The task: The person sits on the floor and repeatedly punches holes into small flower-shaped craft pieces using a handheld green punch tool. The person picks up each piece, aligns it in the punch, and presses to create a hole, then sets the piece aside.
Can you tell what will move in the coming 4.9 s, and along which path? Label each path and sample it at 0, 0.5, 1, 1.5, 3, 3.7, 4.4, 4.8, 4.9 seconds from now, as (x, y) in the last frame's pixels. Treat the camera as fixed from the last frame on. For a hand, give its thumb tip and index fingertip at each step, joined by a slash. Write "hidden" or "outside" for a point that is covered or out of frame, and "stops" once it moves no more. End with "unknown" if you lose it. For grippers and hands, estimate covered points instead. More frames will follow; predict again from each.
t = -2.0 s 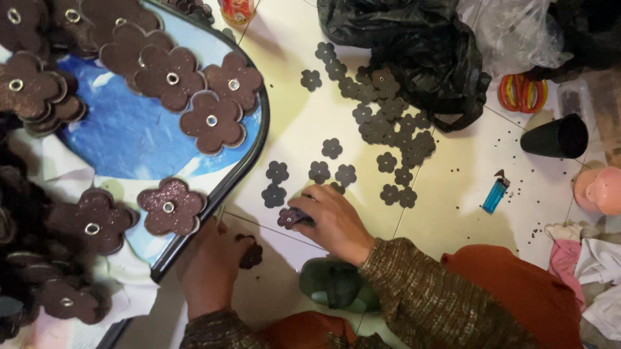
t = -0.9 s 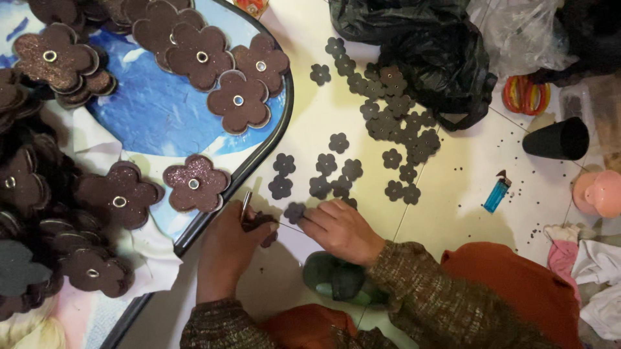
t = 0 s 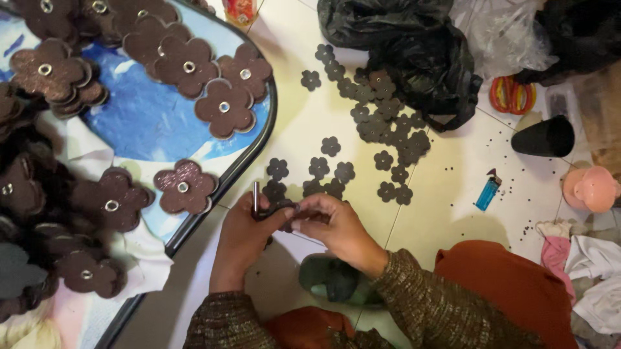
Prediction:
metal punch rod: (256, 198) (275, 205) (266, 208) (270, 207) (277, 208) (235, 199) (220, 197) (212, 195) (215, 192)
small dark flower cutout: (294, 210) (341, 208) (357, 196) (355, 195) (359, 206) stops
small dark flower cutout: hidden hidden hidden hidden (320, 210) (296, 150) stops
small dark flower cutout: (278, 209) (299, 221) (292, 223) (299, 221) (293, 219) stops
left hand: (288, 212)/(269, 210) (298, 232)/(285, 219) (290, 229)/(279, 220) (293, 227)/(284, 217) (291, 220)/(290, 212) (252, 193)/(247, 195) (220, 197)/(221, 205) (226, 189)/(224, 181) (229, 187)/(227, 180)
right hand: (298, 228)/(298, 214) (341, 210)/(342, 205) (360, 205)/(360, 199) (353, 200)/(359, 191) (306, 212)/(302, 203) (301, 157)/(302, 152) (266, 247)/(256, 234) (268, 243)/(253, 235) (268, 245)/(256, 241)

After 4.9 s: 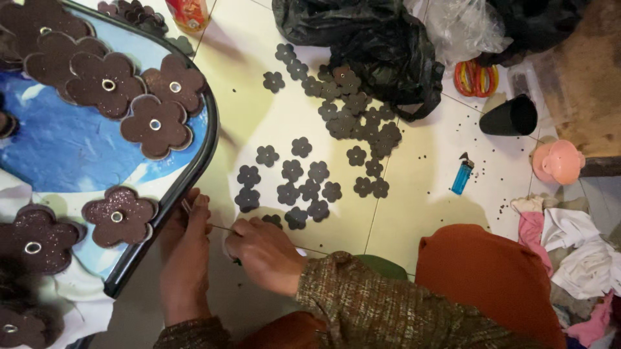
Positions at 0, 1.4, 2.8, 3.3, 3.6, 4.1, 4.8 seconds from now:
green plastic shoe last: (374, 269) (374, 269) (450, 201) (455, 199) (454, 199) (451, 200) (439, 228)
metal punch rod: (186, 207) (226, 204) (292, 221) (296, 220) (299, 220) (303, 221) (314, 220)
small glittery brown flower cutout: (236, 257) (376, 184) hidden hidden hidden hidden hidden
left hand: (200, 200)/(199, 192) (236, 209)/(230, 194) (303, 220)/(288, 214) (307, 219)/(291, 211) (309, 219)/(292, 210) (314, 220)/(304, 211) (329, 222)/(329, 212)
right hand: (249, 254)/(236, 252) (359, 200)/(358, 188) (396, 222)/(386, 223) (396, 219)/(390, 222) (395, 220)/(389, 221) (394, 225)/(388, 223) (394, 271)/(402, 211)

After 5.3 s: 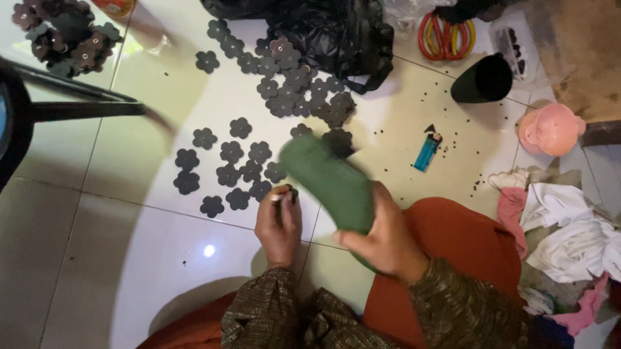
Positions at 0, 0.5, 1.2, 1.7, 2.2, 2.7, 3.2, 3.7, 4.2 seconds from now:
green plastic shoe last: (333, 192) (347, 177) (342, 181) (355, 202) (305, 186) (334, 173) (332, 180) (336, 178) (336, 177)
metal punch rod: (280, 197) (253, 180) (254, 179) (274, 180) (263, 175) (252, 171) (235, 200) stops
left hand: (286, 197)/(282, 189) (262, 175)/(252, 169) (266, 176)/(260, 171) (279, 176)/(275, 167) (287, 177)/(281, 165) (262, 170)/(259, 163) (244, 190)/(234, 186) (245, 186)/(236, 181) (249, 185)/(240, 180)
right hand: (340, 233)/(346, 184) (342, 205)/(343, 182) (336, 212)/(339, 184) (334, 239)/(338, 179) (326, 230)/(343, 167) (333, 210)/(346, 166) (334, 209)/(341, 172) stops

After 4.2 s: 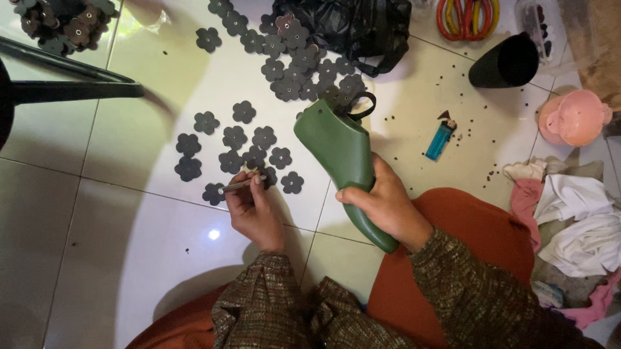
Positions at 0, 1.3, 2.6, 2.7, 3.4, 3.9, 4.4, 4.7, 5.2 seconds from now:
green plastic shoe last: (343, 165) (303, 185) (332, 170) (332, 170) (330, 170) (329, 170) (344, 206) (291, 192) (283, 194)
metal punch rod: (243, 184) hidden (215, 195) (214, 197) (214, 194) (224, 190) (239, 187) (242, 188) (215, 198)
left hand: (253, 172)/(243, 166) (272, 170)/(262, 156) (222, 180)/(210, 174) (220, 182)/(209, 176) (220, 179)/(207, 173) (232, 178)/(222, 170) (243, 176)/(237, 165) stops
right hand: (341, 195)/(353, 158) (329, 230)/(335, 166) (332, 196)/(333, 165) (332, 196)/(334, 165) (332, 195)/(336, 161) (331, 197)/(337, 162) (316, 243)/(321, 174) (314, 243)/(320, 177) (306, 244)/(309, 176)

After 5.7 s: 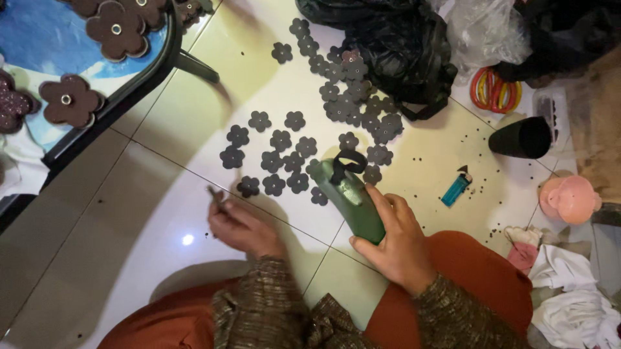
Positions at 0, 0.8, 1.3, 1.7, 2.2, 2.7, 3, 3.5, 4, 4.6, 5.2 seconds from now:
green plastic shoe last: (349, 201) (336, 203) (313, 205) (361, 196) (354, 193) (371, 220) (355, 222) (358, 188) (354, 195) (347, 197) (347, 199)
metal punch rod: (216, 199) (211, 187) (212, 185) (210, 184) (208, 185) (207, 185) (207, 185) (204, 188) (210, 189) stops
left hand: (218, 198)/(214, 191) (222, 194)/(199, 184) (229, 187)/(203, 183) (228, 184)/(202, 182) (225, 188)/(200, 184) (225, 187)/(199, 184) (224, 187)/(198, 183) (216, 195)/(199, 187) (225, 189)/(218, 183) (234, 183)/(217, 176) (234, 185)/(219, 178)
right hand: (353, 240)/(370, 185) (345, 242)/(355, 189) (325, 250)/(330, 192) (359, 233)/(380, 186) (357, 232)/(371, 180) (370, 263)/(394, 212) (362, 264)/(372, 209) (350, 218)/(371, 177) (352, 217)/(355, 189) (345, 220)/(349, 190) (345, 221)/(350, 189)

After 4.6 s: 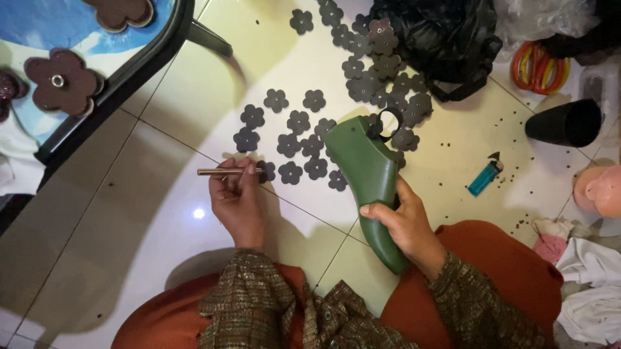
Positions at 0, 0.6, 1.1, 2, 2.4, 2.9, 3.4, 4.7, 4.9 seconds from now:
green plastic shoe last: (370, 184) (369, 186) (367, 187) (328, 198) (314, 197) (377, 178) (372, 178) (360, 182) (372, 182)
metal punch rod: (229, 172) (231, 172) (236, 171) (275, 180) (253, 170) (224, 157) (261, 140) (282, 144) (287, 146)
left hand: (250, 166)/(233, 158) (251, 168)/(235, 160) (255, 168)/(243, 162) (282, 172)/(280, 161) (281, 173)/(279, 158) (243, 150)/(237, 145) (278, 143)/(272, 136) (291, 147)/(288, 138) (294, 147)/(289, 138)
right hand: (368, 208)/(372, 176) (366, 210)/(372, 175) (364, 212)/(376, 172) (342, 257)/(357, 191) (334, 249)/(348, 184) (376, 196)/(377, 172) (372, 196)/(372, 173) (359, 208)/(369, 172) (366, 234)/(388, 181)

